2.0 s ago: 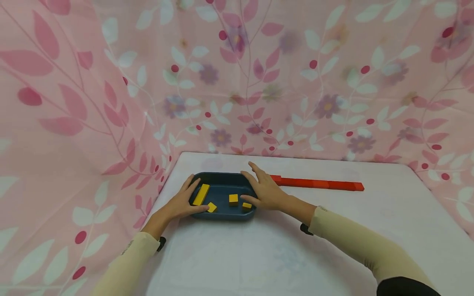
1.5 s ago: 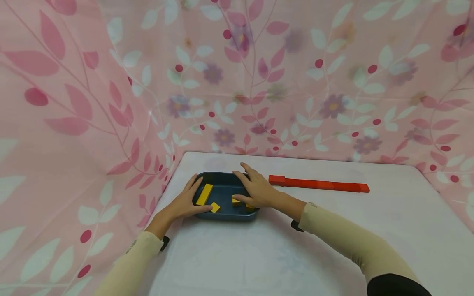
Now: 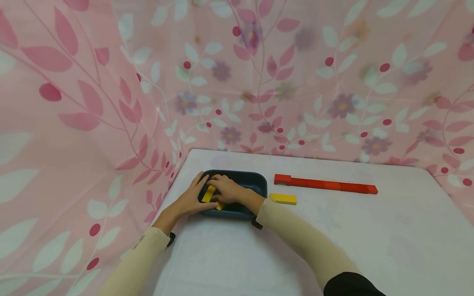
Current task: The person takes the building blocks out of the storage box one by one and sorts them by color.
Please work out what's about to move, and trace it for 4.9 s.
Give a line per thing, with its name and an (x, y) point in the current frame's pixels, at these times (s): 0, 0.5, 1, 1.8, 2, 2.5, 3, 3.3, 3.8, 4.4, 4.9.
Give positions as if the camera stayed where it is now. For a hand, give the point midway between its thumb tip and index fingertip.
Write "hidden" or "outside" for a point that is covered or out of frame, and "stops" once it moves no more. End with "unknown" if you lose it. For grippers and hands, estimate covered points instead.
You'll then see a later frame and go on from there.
long yellow block: (209, 194) (208, 195) (210, 196) (210, 194) (213, 192) (219, 188) (225, 185) (228, 186) (230, 182) (246, 185) (281, 188)
right hand: (206, 192) (206, 198) (207, 198) (209, 195) (211, 193) (216, 191) (222, 187) (224, 189) (227, 185) (242, 188) (278, 190)

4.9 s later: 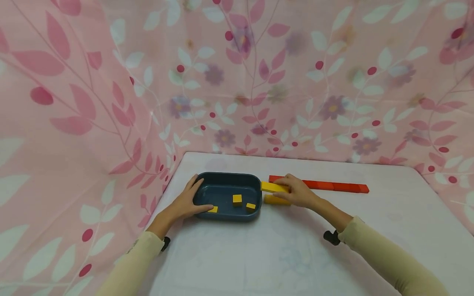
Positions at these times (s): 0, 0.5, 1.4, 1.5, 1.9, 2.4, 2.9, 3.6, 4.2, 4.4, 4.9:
long yellow block: (275, 188) (304, 194) (305, 200) stops
right hand: (272, 191) (302, 199) (302, 204) (302, 204) (300, 204) (299, 200) (288, 182) (259, 185) (241, 192) (234, 196) (229, 197)

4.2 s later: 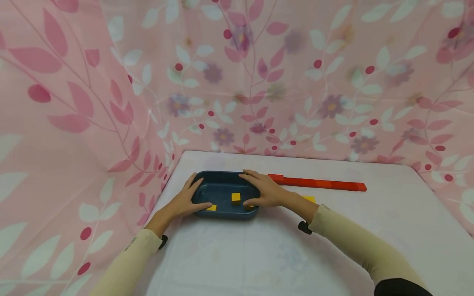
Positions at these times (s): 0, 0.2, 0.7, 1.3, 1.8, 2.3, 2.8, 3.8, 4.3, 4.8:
yellow cube: (236, 198) (236, 198) (236, 198) (236, 198) (235, 198) (233, 198) (228, 195) (227, 185) (238, 187) (276, 199)
right hand: (239, 191) (233, 194) (228, 196) (225, 194) (226, 200) (227, 204) (220, 200) (220, 189) (231, 191) (272, 202)

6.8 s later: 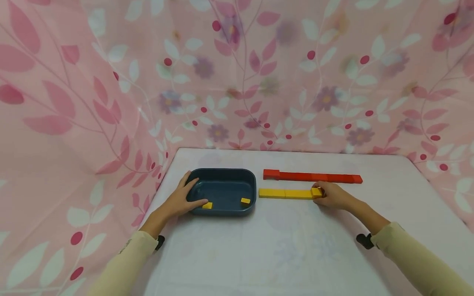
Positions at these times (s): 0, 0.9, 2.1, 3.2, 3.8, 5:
right hand: (312, 197) (312, 197) (281, 178) (233, 189) (218, 194) (199, 204)

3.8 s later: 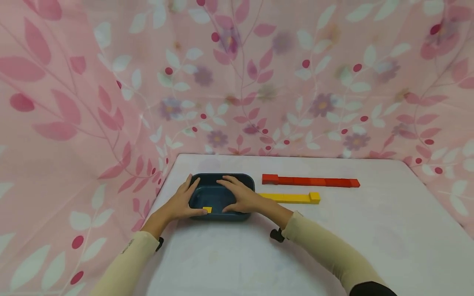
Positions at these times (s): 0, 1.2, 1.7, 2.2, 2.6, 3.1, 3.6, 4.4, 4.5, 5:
yellow cube: (207, 210) (207, 210) (207, 205) (209, 205) (210, 205) (211, 202) (209, 196) (244, 196) (248, 195) (280, 193)
right hand: (218, 197) (199, 208) (200, 208) (202, 210) (204, 209) (203, 205) (202, 201) (236, 201) (241, 199) (273, 197)

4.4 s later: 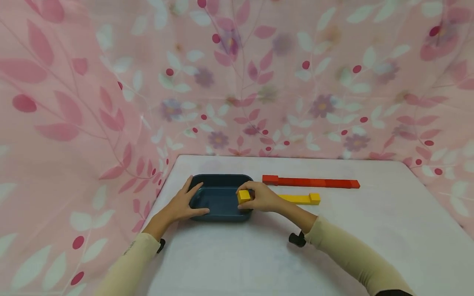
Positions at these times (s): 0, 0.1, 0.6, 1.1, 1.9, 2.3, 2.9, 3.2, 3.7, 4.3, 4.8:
yellow cube: (244, 197) (248, 195) (280, 194) (313, 190) (326, 195) (324, 197) stops
right hand: (236, 201) (241, 200) (273, 198) (308, 193) (321, 199) (320, 201) (318, 200) (319, 198) (307, 180) (271, 186) (250, 184)

